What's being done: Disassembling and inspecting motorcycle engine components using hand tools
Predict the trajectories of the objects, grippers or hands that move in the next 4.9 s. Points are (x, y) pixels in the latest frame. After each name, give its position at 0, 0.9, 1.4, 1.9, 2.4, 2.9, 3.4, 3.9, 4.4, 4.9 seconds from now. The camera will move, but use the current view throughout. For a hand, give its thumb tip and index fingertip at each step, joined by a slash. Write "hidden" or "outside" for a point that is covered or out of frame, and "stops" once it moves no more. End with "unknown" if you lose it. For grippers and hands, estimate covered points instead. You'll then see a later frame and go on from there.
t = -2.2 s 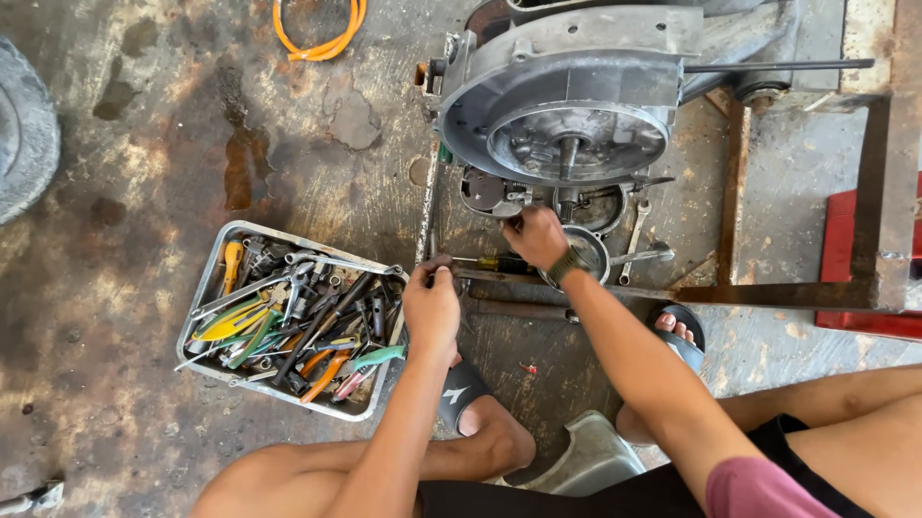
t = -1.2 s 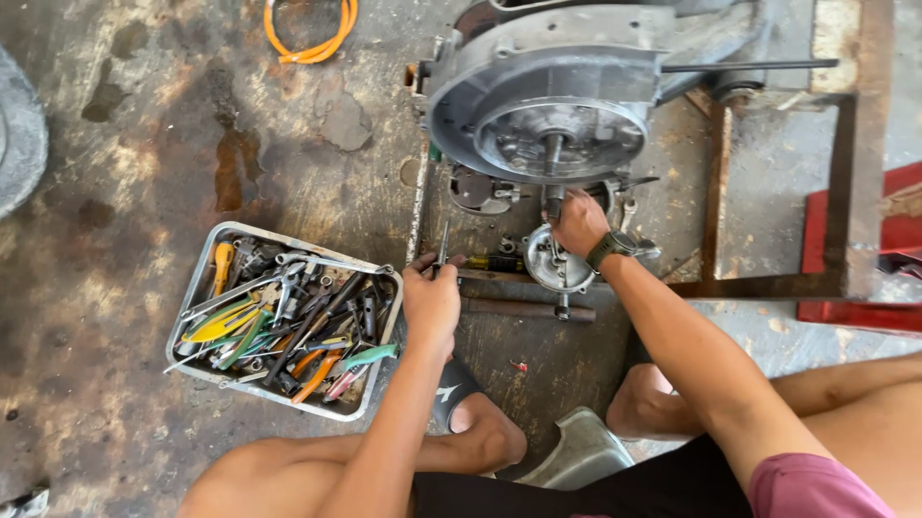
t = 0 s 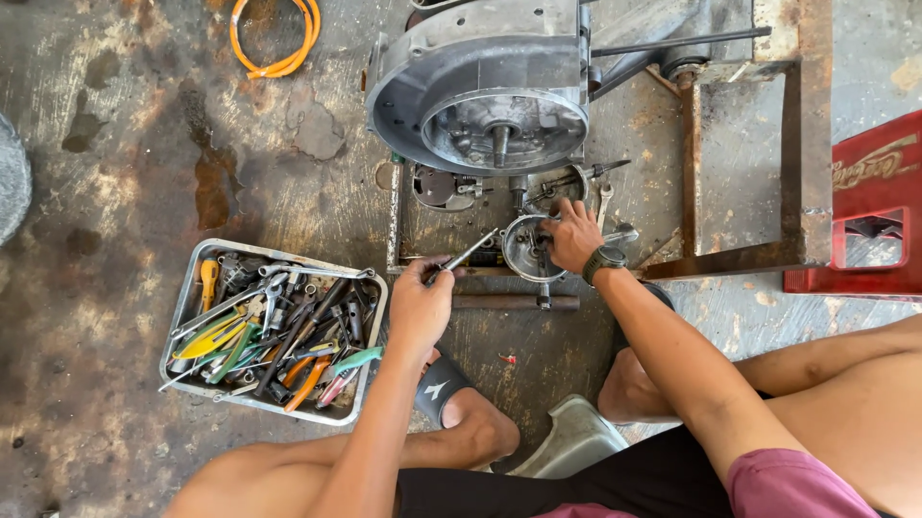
slim metal screwdriver: (462, 255) (466, 251) (460, 249) (450, 243) (454, 242) (452, 242) stops
left hand: (447, 279)/(451, 262) (447, 277)/(452, 260) (442, 276)/(446, 259) (431, 271)/(436, 256) stops
right hand: (550, 242)/(547, 228) (534, 267)/(537, 254) (555, 244)/(555, 237) (539, 267)/(543, 256) stops

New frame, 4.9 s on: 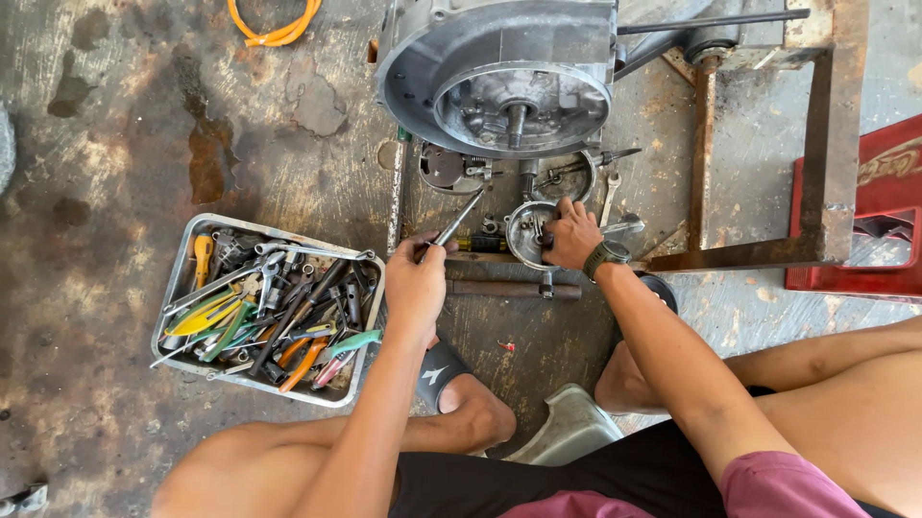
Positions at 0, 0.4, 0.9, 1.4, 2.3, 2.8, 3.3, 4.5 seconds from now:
slim metal screwdriver: (454, 224) (450, 224) (447, 224) (446, 226) (460, 227) (461, 223) (457, 228) (466, 238)
left hand: (435, 251)/(438, 236) (433, 250)/(437, 234) (430, 250)/(435, 235) (435, 252)/(438, 239) (451, 253)/(453, 240) (447, 251)/(449, 238) (456, 249)/(445, 240) (490, 277)/(471, 269)
right hand: (547, 255)/(552, 241) (558, 227)/(567, 217) (556, 227)/(550, 216) (557, 228)/(555, 217) (511, 195)/(520, 200) (513, 186)/(514, 178) (512, 192)/(526, 182) (548, 253)/(555, 245)

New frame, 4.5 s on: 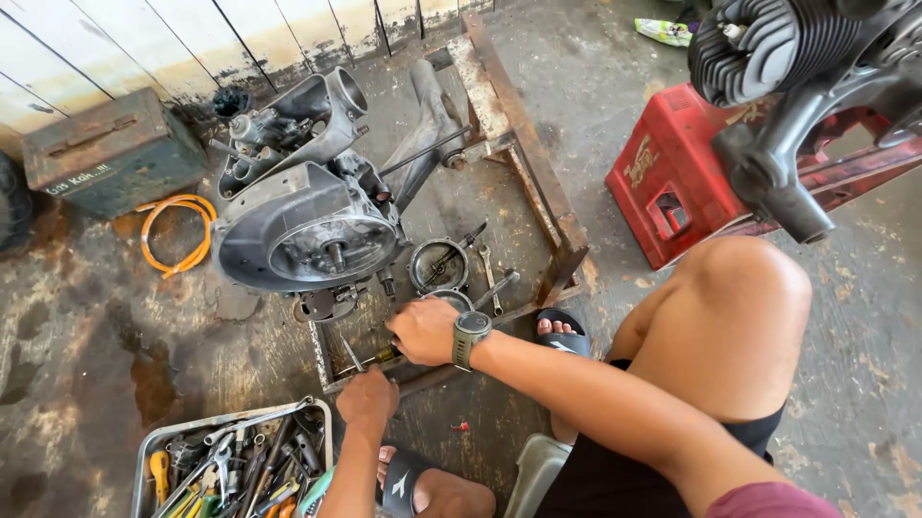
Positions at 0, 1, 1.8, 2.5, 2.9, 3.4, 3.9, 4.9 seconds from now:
slim metal screwdriver: (353, 357) (370, 409) hidden hidden hidden hidden hidden hidden
small metal bolt: hidden (578, 235) (587, 256) (574, 275) (575, 284) (589, 270) (570, 266) (555, 288)
left hand: (391, 381)/(374, 382) (564, 332)/(534, 307) (565, 258)/(565, 254) (545, 285)/(549, 273) (544, 286)/(551, 284) (565, 291)/(570, 261) (559, 280)/(556, 255) (537, 292)/(547, 275)
right hand: (401, 340)/(405, 331) (593, 260)/(580, 219) (592, 270)/(598, 251) (596, 305)/(608, 274) (597, 312)/(618, 288) (620, 271)/(602, 270) (593, 280)/(589, 274) (564, 307)/(557, 287)

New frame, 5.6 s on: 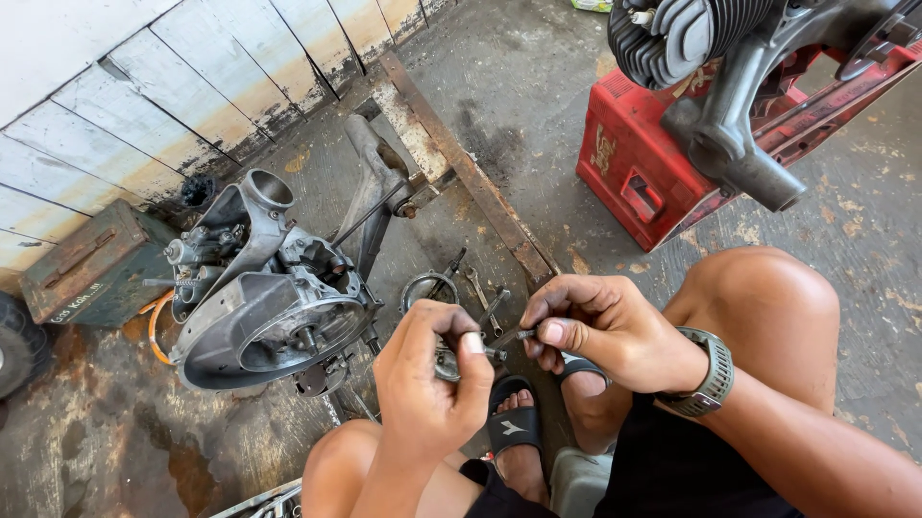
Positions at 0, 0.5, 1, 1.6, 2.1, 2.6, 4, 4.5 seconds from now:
small metal bolt: (526, 334) (533, 305) hidden hidden hidden (843, 200) hidden hidden
left hand: (474, 342)/(473, 328) (514, 317)/(522, 284) (571, 323)/(561, 319) (743, 226)/(729, 263) (794, 213)/(765, 248) (843, 207)/(833, 201) (768, 71)/(755, 86) (744, 91)/(743, 83)
right hand: (544, 333)/(530, 327) (552, 291)/(544, 311) (587, 271)/(583, 344) (761, 243)/(736, 260) (832, 257)/(808, 269) (871, 205)/(835, 232) (784, 89)/(793, 70) (770, 83)/(784, 69)

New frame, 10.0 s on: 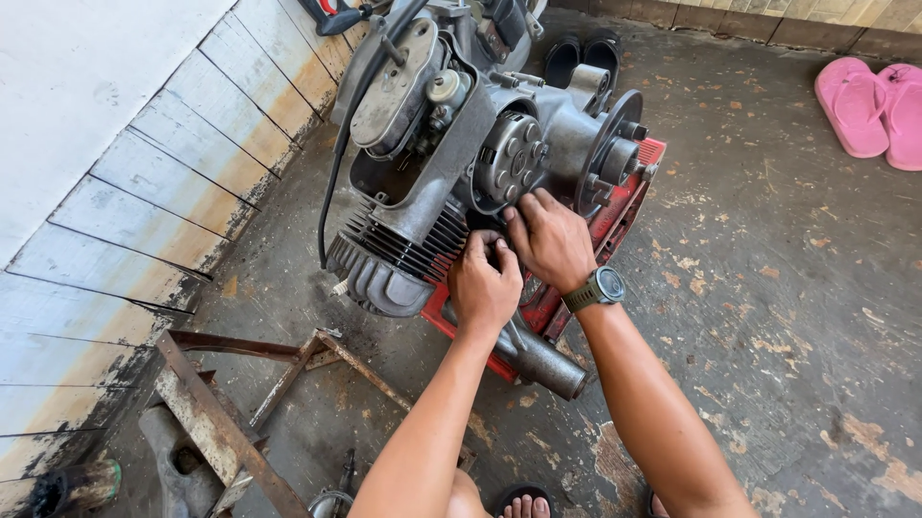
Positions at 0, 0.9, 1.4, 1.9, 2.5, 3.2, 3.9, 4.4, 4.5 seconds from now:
right hand: (510, 216)/(526, 215) (507, 211)/(522, 217) (508, 213)/(522, 223) (511, 226)/(522, 210) (509, 226)/(523, 210) (513, 229)/(526, 211) (511, 222)/(526, 225) (513, 211)/(516, 232) (512, 213)/(518, 231)

